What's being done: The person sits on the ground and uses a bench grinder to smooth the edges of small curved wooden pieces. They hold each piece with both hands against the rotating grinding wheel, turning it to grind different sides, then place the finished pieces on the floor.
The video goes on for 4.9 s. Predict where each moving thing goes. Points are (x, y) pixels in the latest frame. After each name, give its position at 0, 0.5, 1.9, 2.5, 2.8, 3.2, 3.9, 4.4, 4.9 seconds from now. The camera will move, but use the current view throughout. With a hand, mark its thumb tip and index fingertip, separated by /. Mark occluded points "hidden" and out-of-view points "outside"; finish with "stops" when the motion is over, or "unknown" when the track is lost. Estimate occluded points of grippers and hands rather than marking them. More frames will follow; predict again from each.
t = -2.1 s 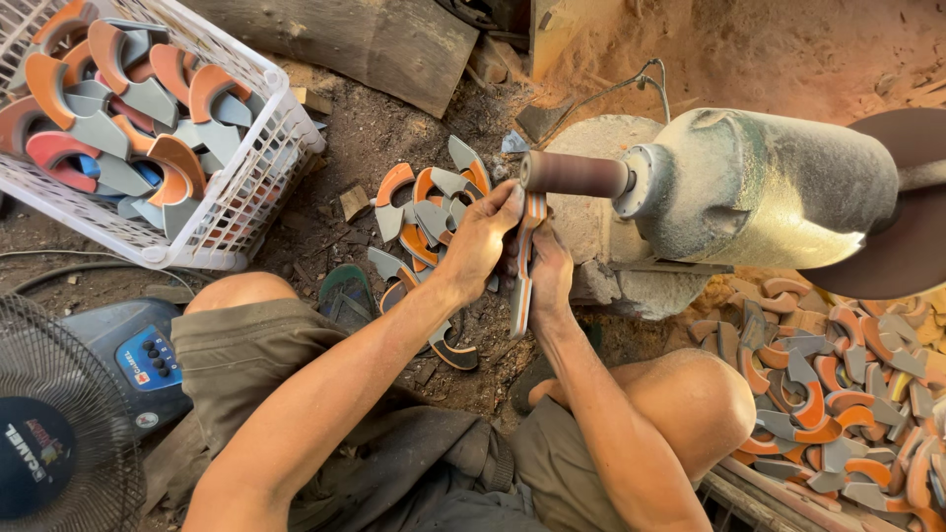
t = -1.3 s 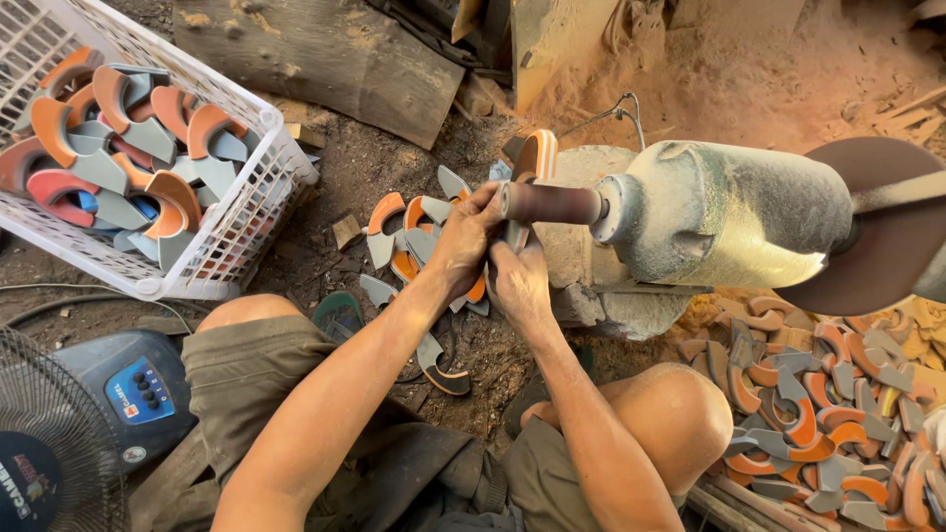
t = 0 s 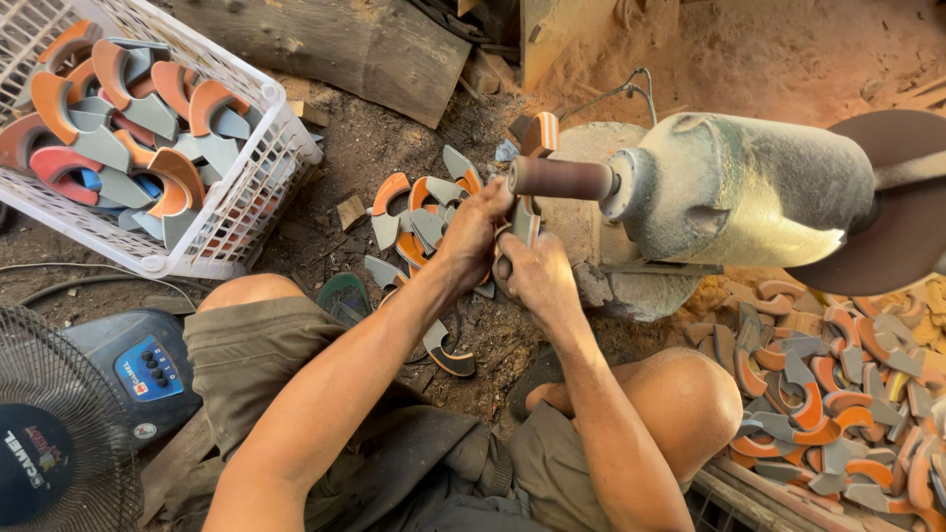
curved grey wooden piece with orange and white layers: (529, 199) (537, 203) (534, 199) (522, 238) (530, 204) (531, 201) (524, 235) (511, 260) (508, 224)
left hand: (511, 188)/(527, 183) (524, 172)/(534, 166) (525, 173)/(535, 164) (493, 215)/(514, 211) (515, 171)/(529, 173) (519, 165)/(527, 168) (499, 207)/(508, 213) (485, 236)/(491, 240) (489, 134)/(510, 149)
right hand: (508, 245)/(507, 266) (520, 233)/(541, 238) (527, 230)/(539, 222) (533, 258)/(529, 244) (529, 226)/(525, 218) (527, 222)/(528, 215) (539, 257)/(534, 237) (533, 278)/(525, 276) (530, 238)/(500, 227)

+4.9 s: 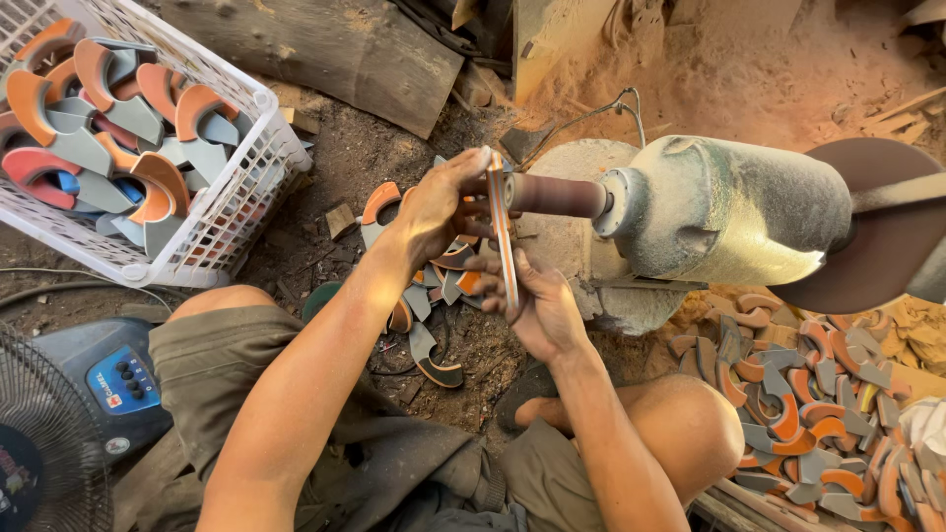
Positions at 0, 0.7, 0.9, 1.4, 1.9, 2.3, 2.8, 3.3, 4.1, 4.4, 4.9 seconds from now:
curved grey wooden piece with orange and white layers: (503, 236) (516, 213) (510, 224) (512, 219) (511, 215) (504, 221) (504, 245) (508, 238) (504, 252) (502, 276) (507, 262)
left hand: (484, 149)/(504, 163) (503, 115)/(527, 123) (512, 134)/(525, 153) (498, 133)/(519, 144) (487, 123)/(512, 130) (492, 136)/(514, 154) (501, 160)/(525, 190) (495, 155)/(522, 179) (506, 171)/(533, 194) (499, 204)/(522, 216) (507, 194)/(522, 192)
right hand: (525, 250)/(494, 240) (531, 228)/(507, 217) (523, 245)/(502, 247) (529, 238)/(511, 214) (532, 223)/(510, 207) (520, 238)/(504, 224) (511, 264)/(492, 250) (518, 255)/(496, 242) (501, 269)/(488, 253) (522, 273)/(486, 287) (521, 234)/(501, 268)

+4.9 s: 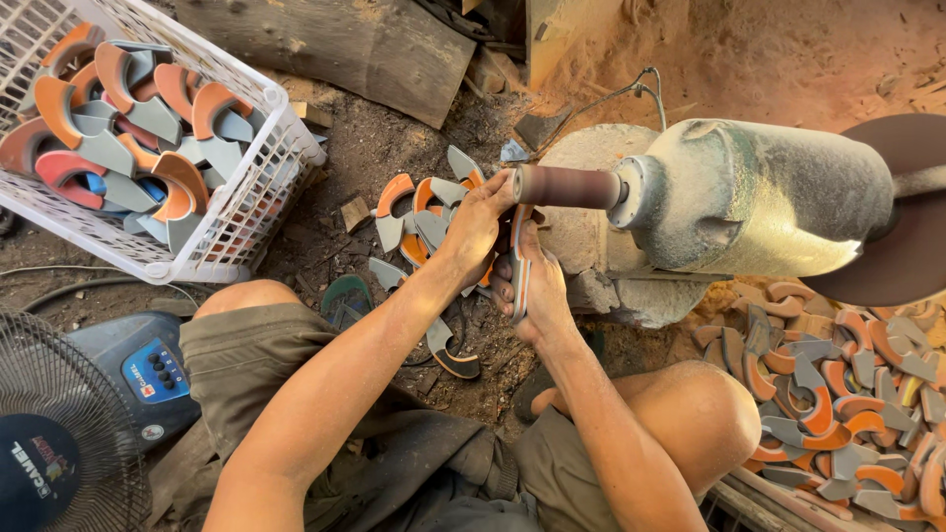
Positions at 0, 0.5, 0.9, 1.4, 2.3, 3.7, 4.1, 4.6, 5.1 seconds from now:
curved grey wooden piece with orange and white layers: (520, 251) (521, 261) (511, 201) (535, 156) (533, 160) (529, 163) (498, 200) (522, 244) (527, 210)
left hand: (519, 181)/(536, 179) (517, 197)/(539, 196) (498, 177)/(513, 171) (514, 157)/(531, 152) (511, 169)/(527, 165) (528, 179)/(544, 169) (488, 195)/(497, 184) (501, 204)/(501, 172) (526, 171)/(530, 156)
right hand: (534, 222)/(515, 258) (535, 241)/(510, 277) (488, 242)/(496, 244) (492, 204)/(499, 213) (492, 214)/(496, 225) (520, 230)/(529, 229) (523, 221)/(522, 220) (507, 261)/(511, 271) (498, 219)/(505, 237)

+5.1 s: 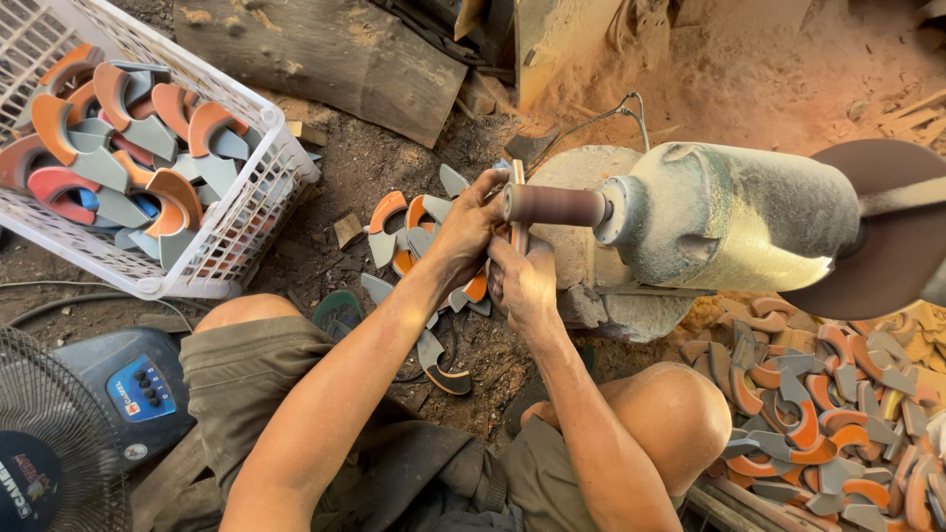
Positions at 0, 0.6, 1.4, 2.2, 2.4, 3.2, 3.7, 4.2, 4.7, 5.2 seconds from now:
curved grey wooden piece with orange and white layers: (517, 231) (522, 227) (520, 247) (519, 255) (521, 272) (525, 228) (525, 269) (514, 223) (519, 264) (514, 288)
left hand: (516, 193)/(520, 179) (513, 198)/(522, 172) (513, 206)/(529, 195) (513, 212)/(529, 199) (512, 240)/(529, 221) (524, 192)/(534, 171) (516, 236)/(528, 217) (505, 178)/(514, 167) (507, 223)/(515, 205) (501, 215)/(518, 212)
right hand: (489, 240)/(496, 257) (495, 238)/(502, 255) (495, 269)/(504, 285) (493, 278)/(500, 299) (492, 302)/(495, 317) (512, 257)/(516, 275) (496, 293)/(496, 307) (495, 231)/(491, 243) (492, 281)/(491, 295) (530, 254)/(503, 265)

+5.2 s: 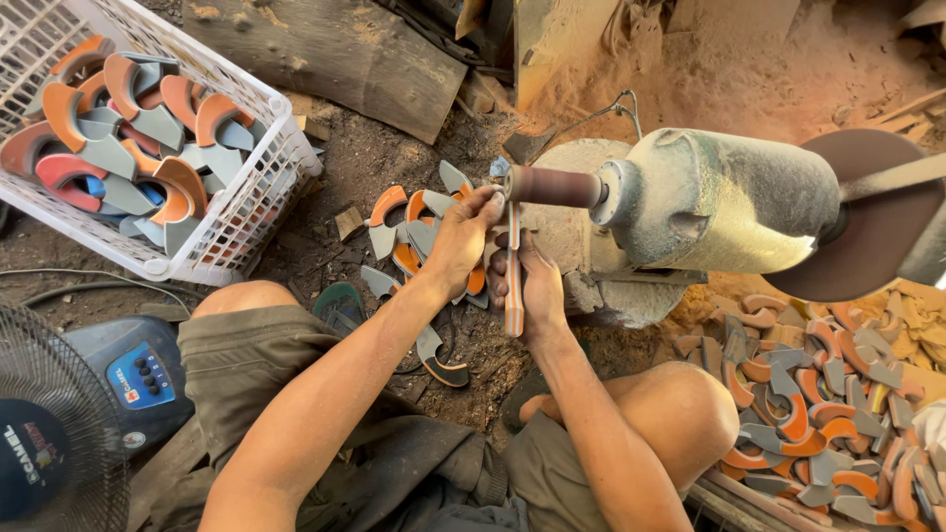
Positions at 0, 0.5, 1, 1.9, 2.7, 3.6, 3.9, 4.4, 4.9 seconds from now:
curved grey wooden piece with orange and white layers: (513, 266) (516, 218) (516, 212) (517, 269) (525, 205) (525, 276) (517, 250) (513, 210) (506, 246)
left hand: (501, 195)/(518, 193) (512, 159)/(528, 163) (514, 150)/(530, 157) (512, 209)/(535, 207) (514, 148)/(543, 150) (510, 223)/(522, 208) (507, 199)/(516, 183) (506, 153)/(519, 148) (506, 193)/(520, 184)
right hand: (528, 233)/(502, 244) (521, 192)/(507, 219) (522, 188)/(511, 204) (539, 239)/(512, 260) (534, 188)/(523, 193) (538, 249)/(513, 259) (523, 231)/(509, 239) (525, 191)/(507, 198) (511, 233)/(496, 244)

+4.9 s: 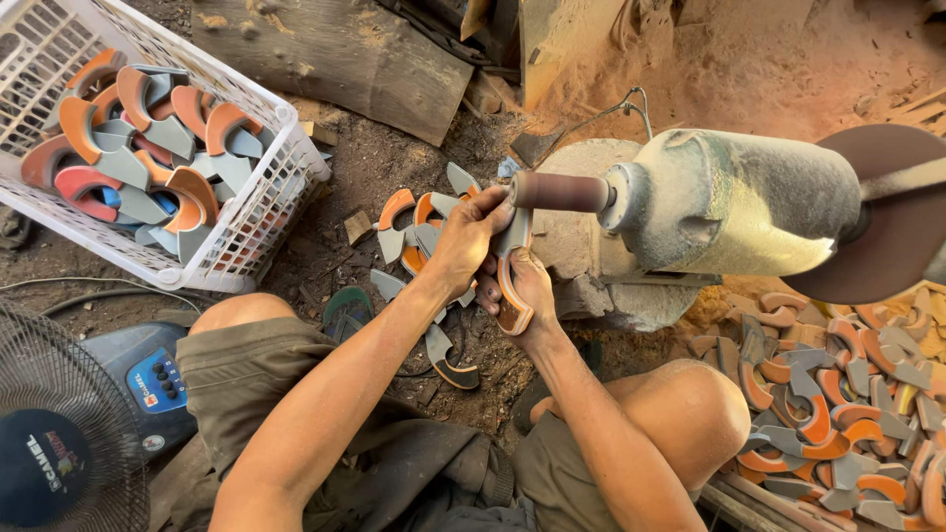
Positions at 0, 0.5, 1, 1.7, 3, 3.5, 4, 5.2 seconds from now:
curved grey wooden piece with orange and white layers: (508, 263) (455, 203) (135, 153) stops
curved grey wooden piece with orange and blue layers: (392, 287) (392, 287) (392, 287) (422, 293) (524, 263) (522, 253) (521, 240) (524, 210)
left hand: (508, 207)/(522, 196) (443, 220)/(451, 206) (398, 179)/(387, 148) (432, 234)/(438, 204) (516, 237)/(535, 224) (515, 231)/(533, 220) (511, 203)/(527, 207) (513, 162)/(528, 169)
right hand: (515, 246)/(499, 258) (452, 316)/(453, 324) (421, 338)/(414, 308) (428, 342)/(409, 321) (496, 280)/(500, 278) (494, 277)/(495, 268) (501, 281)/(497, 274) (509, 249)/(509, 252)

